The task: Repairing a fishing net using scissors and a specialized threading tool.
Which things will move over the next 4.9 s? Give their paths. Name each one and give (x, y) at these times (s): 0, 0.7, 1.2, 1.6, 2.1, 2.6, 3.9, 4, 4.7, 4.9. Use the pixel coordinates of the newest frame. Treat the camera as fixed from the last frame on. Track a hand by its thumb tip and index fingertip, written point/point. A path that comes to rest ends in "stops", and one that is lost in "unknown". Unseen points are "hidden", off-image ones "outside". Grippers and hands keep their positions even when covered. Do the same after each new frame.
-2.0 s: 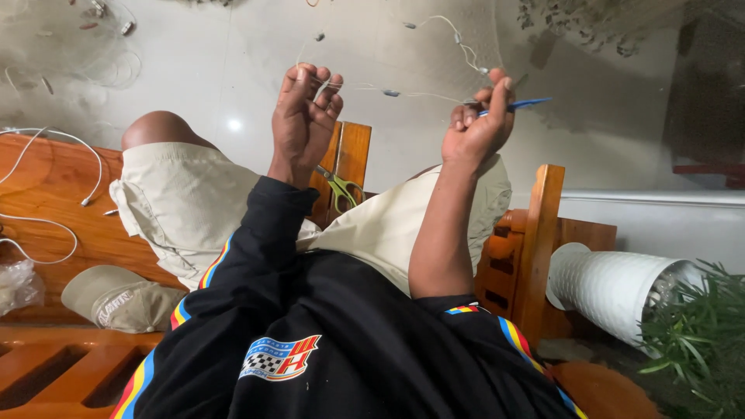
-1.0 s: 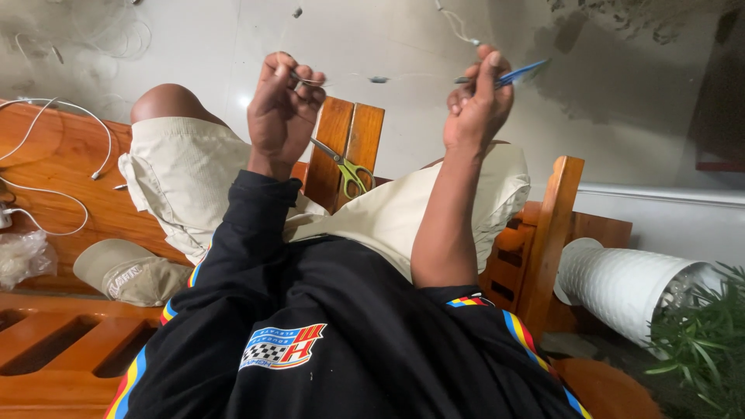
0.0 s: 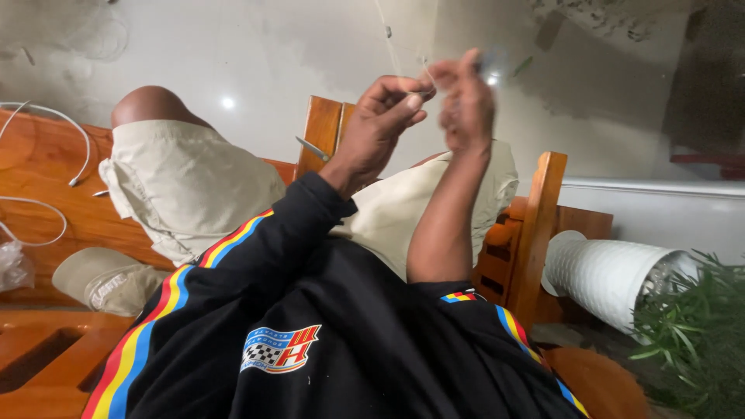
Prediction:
fishing net with weighted cord: (421, 64) (488, 40) (476, 44) (465, 50) (464, 33) (547, 31) (488, 57) (477, 62) (469, 58) (461, 46)
blue netting needle: (540, 94) (534, 103) (548, 106) (536, 99) (535, 104) (608, 130) (591, 112) (582, 107) (562, 89) (493, 111)
left hand: (418, 103)/(414, 92) (435, 2)/(450, 5) (408, 48)/(418, 53) (408, 84)/(401, 82) (499, 102)/(493, 100) outside (392, 61)/(388, 65) (383, 66)/(378, 71) (430, 112)/(422, 112) (474, 108)/(472, 100)
right hand: (476, 54)/(435, 68) (520, 75)/(508, 73) (542, 78)/(532, 75) (529, 73)/(518, 71) (515, 84)/(491, 55) (629, 94)/(612, 65) (598, 82)/(583, 68) (584, 78)/(568, 65) (553, 64)/(532, 58) (524, 74)/(455, 96)

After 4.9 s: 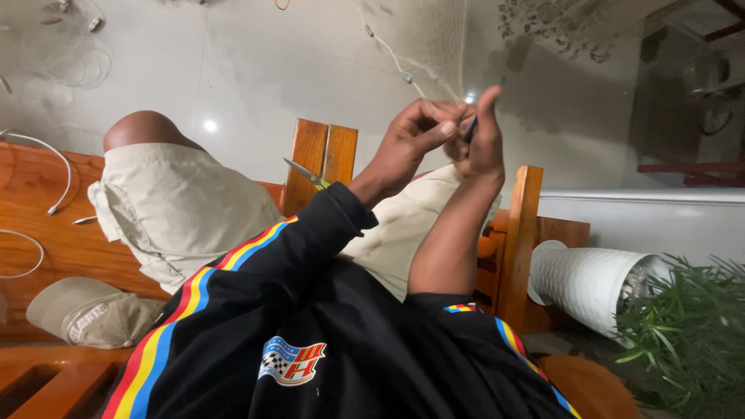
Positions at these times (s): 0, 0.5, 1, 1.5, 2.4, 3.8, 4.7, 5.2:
fishing net with weighted cord: (440, 70) (498, 60) (470, 66) (460, 72) (439, 78) (491, 70) (409, 99) (260, 104)
blue netting needle: (471, 128) (534, 137) (549, 125) (547, 128) (523, 113) (589, 138) (497, 135) (382, 121)
left hand: (454, 125)/(452, 118) (492, 76)/(513, 99) (393, 44)/(390, 38) (356, 65)/(361, 69) (401, 114)/(400, 106) (372, 37)/(396, 17) (340, 100)/(348, 100) (227, 103)/(243, 108)
right hand: (498, 94)/(436, 115) (537, 109)/(530, 84) (542, 94)/(530, 77) (544, 98)/(529, 85) (510, 91)/(490, 89) (598, 101)/(584, 78) (485, 107)/(468, 96) (354, 121)/(356, 125)

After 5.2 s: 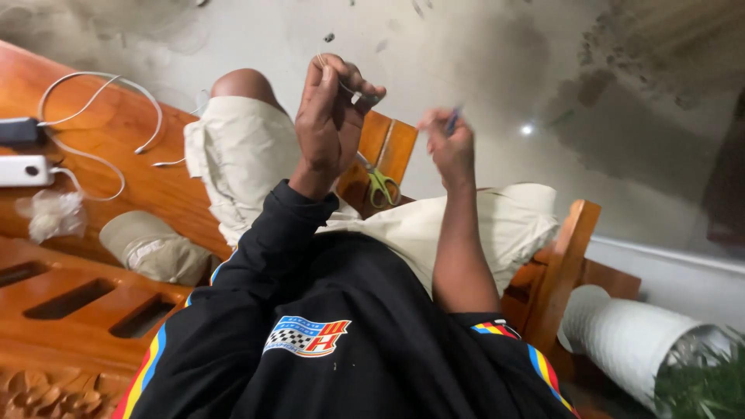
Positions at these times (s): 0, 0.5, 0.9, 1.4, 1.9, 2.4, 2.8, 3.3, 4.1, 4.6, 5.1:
fishing net with weighted cord: (359, 76) (310, 64) (318, 67) (310, 66) (319, 73) (328, 74) (329, 71) (336, 70) (353, 77) (359, 81) (342, 65)
blue netting needle: (453, 120) (445, 121) (439, 121) (432, 122) (441, 111) (436, 121) (433, 116) (431, 117) (460, 113) (458, 96) (433, 104)
green-handled scissors: (377, 178) (370, 175) (372, 170) (407, 110) (400, 96) (401, 108) (401, 102) (397, 102) (429, 95) (462, 65) (443, 69)
left hand: (332, 70)/(343, 77) (278, 56)/(274, 62) (304, 66)/(293, 63) (328, 85)/(293, 68) (331, 81)/(309, 74) (335, 81)/(315, 73) (333, 78)/(314, 69) (341, 80)/(325, 69) (341, 74)/(337, 71) (348, 73)/(362, 51) (310, 44)/(324, 53)
right hand: (427, 115)/(427, 119) (386, 200)/(387, 189) (383, 193)/(388, 175) (415, 133)/(421, 114) (410, 136)/(404, 89) (415, 143)/(404, 100) (411, 138)/(402, 95) (412, 134)/(397, 96) (426, 131)/(429, 84) (436, 95)/(450, 62) (406, 98)/(423, 69)

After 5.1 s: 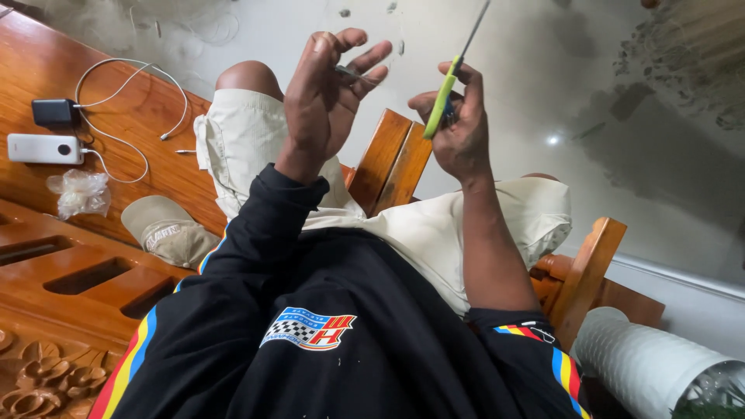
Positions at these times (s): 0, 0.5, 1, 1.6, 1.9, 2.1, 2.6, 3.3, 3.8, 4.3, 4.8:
blue netting needle: (448, 109) (455, 111) (460, 116) (463, 116) (465, 119) (463, 121) (443, 147) (452, 152) stops
green-handled scissors: (452, 74) (441, 93) (446, 96) (449, 94) (451, 95) (449, 99) (416, 124) stops
left hand: (323, 41)/(338, 52) (369, 83)/(337, 73) (364, 84)/(349, 78) (371, 87)/(357, 87) (372, 87)/(360, 88) (367, 77)/(348, 79) (340, 60)/(318, 72) (356, 75)/(333, 82) (359, 77)/(341, 85) (366, 76)/(347, 85) (366, 80)/(346, 86)
right hand: (420, 101)/(440, 72) (435, 115)/(449, 74) (448, 113)/(459, 75) (451, 112)/(464, 75) (452, 111)/(465, 76) (446, 114)/(458, 79) (413, 150)/(414, 108) (424, 159)/(421, 112) (422, 161)/(418, 114) (421, 160)/(418, 112) (423, 154)/(420, 109)

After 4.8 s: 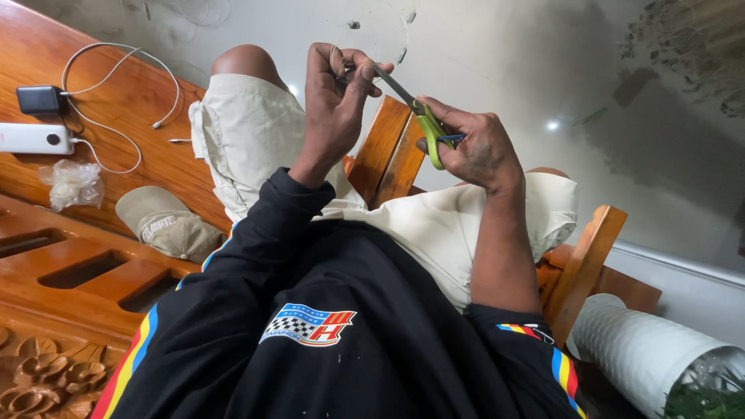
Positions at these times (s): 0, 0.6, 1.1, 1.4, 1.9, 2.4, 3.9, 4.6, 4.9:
fishing net with weighted cord: (349, 63) (355, 68) (350, 65) (351, 66) (352, 66) (354, 67) (430, 67) (423, 76) (423, 77)
blue netting needle: (454, 139) (461, 136) (460, 142) (457, 141) (455, 139) (456, 139) (538, 85) (512, 88) (510, 89)
green-handled scissors: (423, 112) (430, 111) (425, 115) (422, 115) (421, 113) (422, 112) (549, 59) (520, 59) (518, 59)
left hand: (365, 67)/(344, 73) (361, 71)/(342, 75) (359, 67)/(343, 79) (365, 68)/(349, 80) (366, 70)/(348, 82) (368, 73)/(350, 84) (389, 39)/(417, 53) (412, 75)/(376, 68) (413, 83)/(382, 77)
right hand: (424, 144)/(421, 96) (438, 138)/(429, 97) (429, 149)/(424, 101) (428, 149)/(421, 101) (427, 147)/(421, 98) (427, 144)/(422, 98) (487, 66)/(511, 60) (457, 79)/(486, 65) (458, 78)/(484, 66)

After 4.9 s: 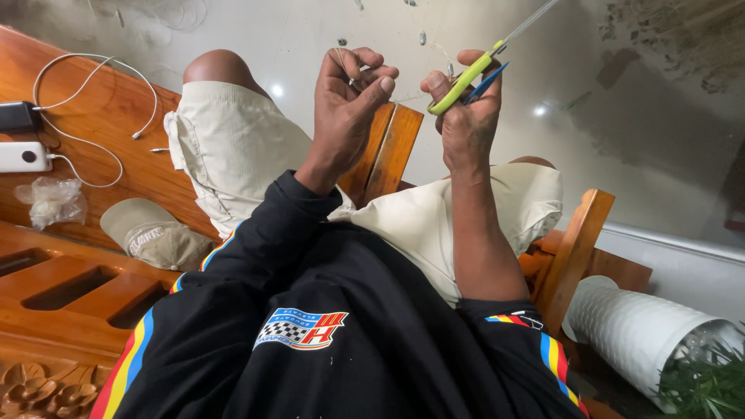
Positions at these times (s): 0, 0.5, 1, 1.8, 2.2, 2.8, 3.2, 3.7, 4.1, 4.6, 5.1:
fishing net with weighted cord: (398, 76) (399, 77) (394, 73) (363, 60) (361, 59) (356, 60) (355, 61) (353, 61) (339, 60) (330, 65) (334, 70)
blue netting needle: (487, 83) (489, 85) (485, 86) (473, 115) (470, 115) (466, 115) (465, 115) (467, 114) (448, 145) (446, 150) (444, 150)
green-handled scissors: (492, 52) (496, 53) (493, 53) (460, 92) (457, 93) (454, 93) (452, 93) (455, 91) (422, 112) (413, 119) (410, 119)
left hand: (387, 82)/(356, 79) (391, 94)/(364, 91) (397, 97)/(367, 85) (374, 76)/(366, 75) (374, 84)/(370, 77) (370, 82)/(365, 76) (369, 85)/(366, 77) (375, 84)/(366, 72) (367, 63)/(356, 64) (354, 69)/(344, 70) (360, 76)/(346, 78)
right hand: (434, 75)/(460, 61) (436, 76)/(463, 63) (431, 79)/(459, 62) (484, 116)/(483, 64) (480, 108)/(478, 65) (475, 109)/(475, 66) (473, 108)/(475, 67) (455, 103)/(470, 65) (413, 146)/(423, 102) (417, 155)/(414, 103) (420, 153)/(413, 104)

